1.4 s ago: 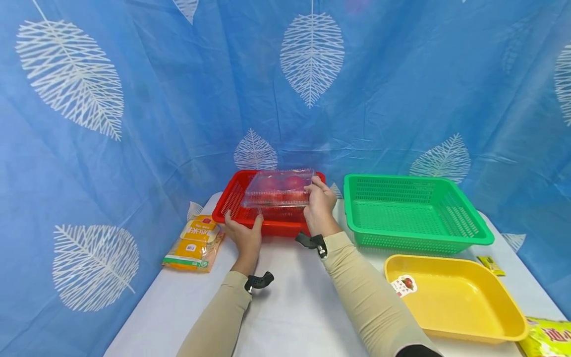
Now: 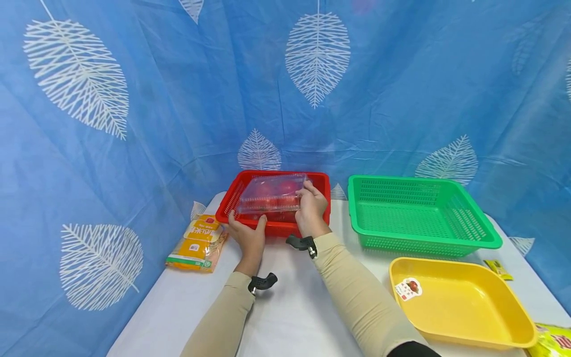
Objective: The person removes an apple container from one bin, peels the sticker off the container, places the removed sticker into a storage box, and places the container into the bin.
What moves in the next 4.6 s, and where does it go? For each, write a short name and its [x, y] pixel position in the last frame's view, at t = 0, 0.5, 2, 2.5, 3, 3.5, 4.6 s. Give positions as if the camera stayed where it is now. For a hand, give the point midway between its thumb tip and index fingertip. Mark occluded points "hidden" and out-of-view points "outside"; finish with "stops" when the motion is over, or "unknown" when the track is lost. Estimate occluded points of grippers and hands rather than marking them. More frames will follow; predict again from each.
right hand: [304, 184] [303, 185] [299, 188] [301, 192] [302, 195] [301, 198] [300, 209]

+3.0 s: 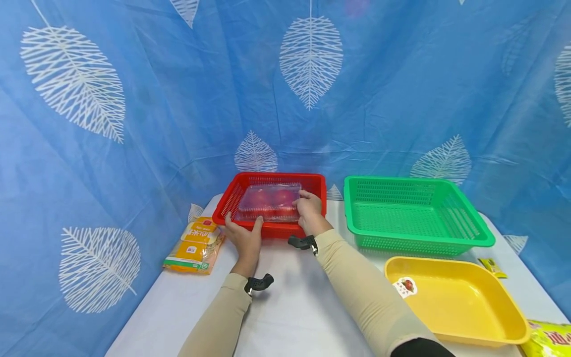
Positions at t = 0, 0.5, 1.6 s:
right hand: [298, 196] [297, 199] [296, 209]

